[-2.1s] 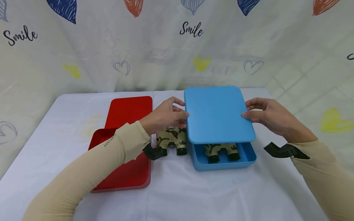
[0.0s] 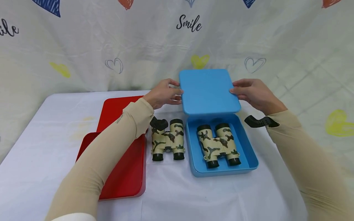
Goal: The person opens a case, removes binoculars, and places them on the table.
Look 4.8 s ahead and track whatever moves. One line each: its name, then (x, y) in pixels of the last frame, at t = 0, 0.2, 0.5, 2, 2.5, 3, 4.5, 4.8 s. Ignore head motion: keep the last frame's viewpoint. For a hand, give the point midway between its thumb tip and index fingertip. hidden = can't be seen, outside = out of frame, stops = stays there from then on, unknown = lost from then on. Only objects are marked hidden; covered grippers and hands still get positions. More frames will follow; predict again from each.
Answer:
blue case lid: (209, 91) (207, 91) (204, 93) (202, 100) stops
left hand: (186, 88) (185, 88) (185, 89) (187, 98) (188, 96) (186, 94) (191, 130) (193, 133)
right hand: (236, 85) (234, 85) (229, 88) (227, 97) (226, 96) (230, 95) (234, 127) (233, 138)

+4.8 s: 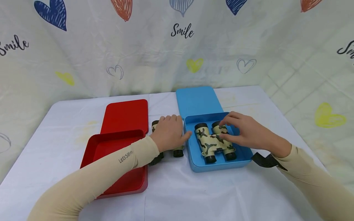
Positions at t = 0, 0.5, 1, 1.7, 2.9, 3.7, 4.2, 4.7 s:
right hand: (226, 133) (225, 142) (220, 145) (218, 146) (220, 148) (219, 150) (220, 148) (222, 145)

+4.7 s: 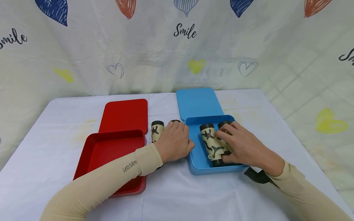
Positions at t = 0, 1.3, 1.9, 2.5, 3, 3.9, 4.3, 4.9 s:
camouflage binoculars: (220, 143) (235, 136) (245, 132) (257, 130) (266, 128) (274, 129) (268, 134) (266, 136)
right hand: (223, 148) (239, 140) (249, 137) (259, 136) (268, 134) (274, 134) (270, 138) (268, 139)

